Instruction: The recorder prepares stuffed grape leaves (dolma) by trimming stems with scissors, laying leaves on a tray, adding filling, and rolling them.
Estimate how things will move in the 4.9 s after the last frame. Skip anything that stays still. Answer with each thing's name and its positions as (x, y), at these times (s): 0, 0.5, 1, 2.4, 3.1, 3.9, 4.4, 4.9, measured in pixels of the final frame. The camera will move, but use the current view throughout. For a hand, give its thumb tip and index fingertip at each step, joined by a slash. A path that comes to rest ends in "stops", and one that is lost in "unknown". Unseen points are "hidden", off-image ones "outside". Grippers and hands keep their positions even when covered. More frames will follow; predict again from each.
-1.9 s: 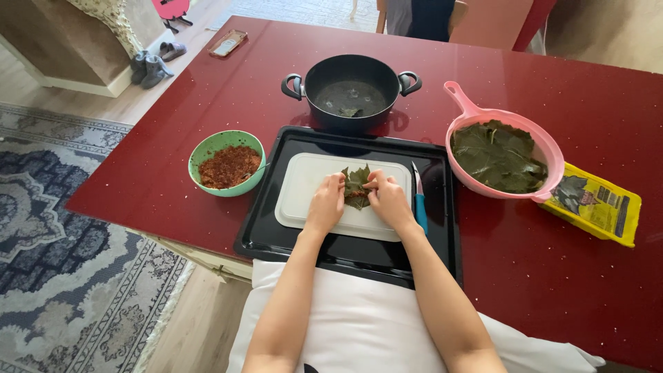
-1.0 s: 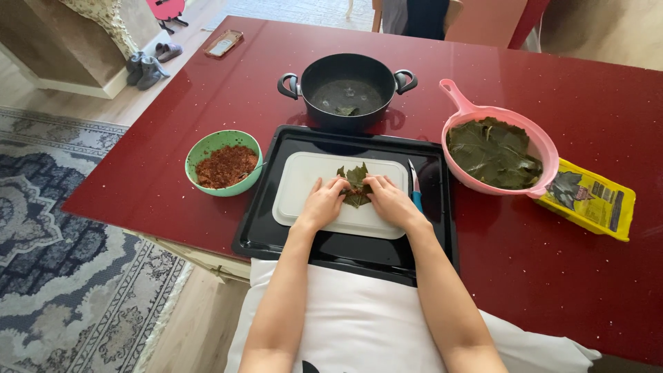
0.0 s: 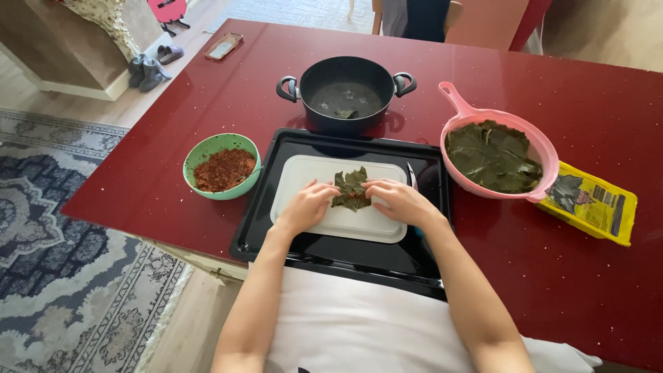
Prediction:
left hand: (329, 200)/(338, 194) (334, 207)/(342, 201) (337, 202)/(341, 197) (332, 187)/(333, 185) (341, 196)/(343, 191) (341, 186)/(343, 183) (341, 187)/(344, 177) (343, 200)/(347, 186)
right hand: (374, 206)/(370, 197) (375, 207)/(371, 201) (366, 207)/(369, 198) (361, 206)/(363, 192) (369, 195)/(362, 187) (361, 188)/(360, 176) (364, 197)/(355, 190) (358, 200)/(356, 189)

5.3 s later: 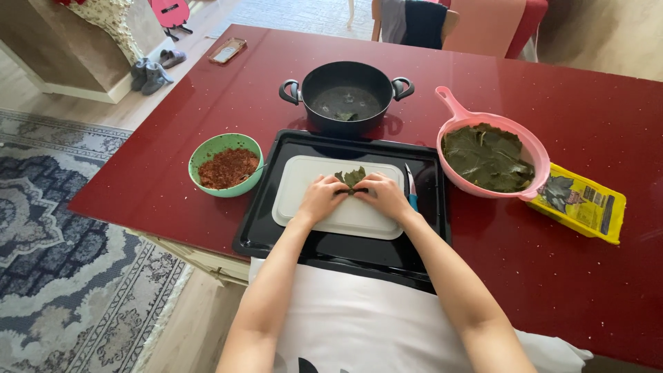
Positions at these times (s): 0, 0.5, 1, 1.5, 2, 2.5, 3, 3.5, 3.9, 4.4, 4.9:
grape leaf with filling: (351, 181) (352, 177) (350, 179) (350, 176) (347, 174) (351, 171) (350, 173) (350, 172) (349, 171) stops
left hand: (346, 195)/(346, 188) (345, 186)/(349, 179) (345, 184)/(343, 178) (341, 190)/(342, 184) (337, 179)/(337, 179) (336, 179)/(340, 175) (338, 192)/(340, 174) (341, 193)/(339, 175) (341, 191)/(340, 174) (341, 186)/(338, 166) (338, 184)/(340, 164)
right hand: (356, 195)/(355, 188) (356, 184)/(355, 179) (355, 183)/(356, 179) (361, 190)/(356, 180) (360, 183)/(354, 178) (361, 187)/(355, 173) (353, 197)/(358, 173) (353, 196)/(358, 172) (352, 195)/(357, 171) (349, 190)/(354, 163) (348, 188)/(352, 165)

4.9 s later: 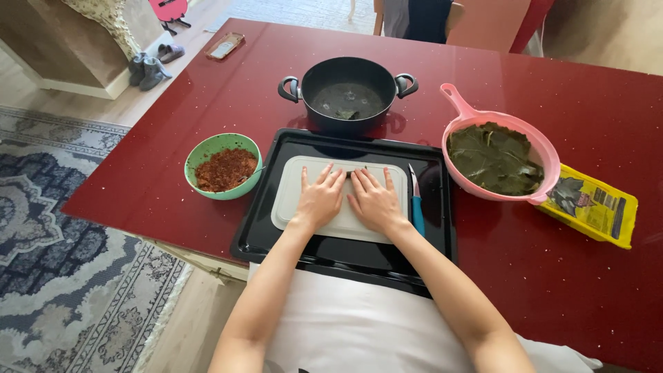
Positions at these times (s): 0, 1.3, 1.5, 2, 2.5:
grape leaf with filling: (349, 175) (346, 168) (344, 172) (325, 156) (300, 133)
left hand: (340, 192)/(342, 171) (338, 175)/(340, 164) (336, 176)/(338, 167) (309, 164)/(304, 151) (306, 167)/(295, 152)
right hand: (350, 196)/(355, 172) (355, 172)/(352, 164) (352, 176)/(350, 168) (333, 161)/(330, 154) (306, 135)/(308, 132)

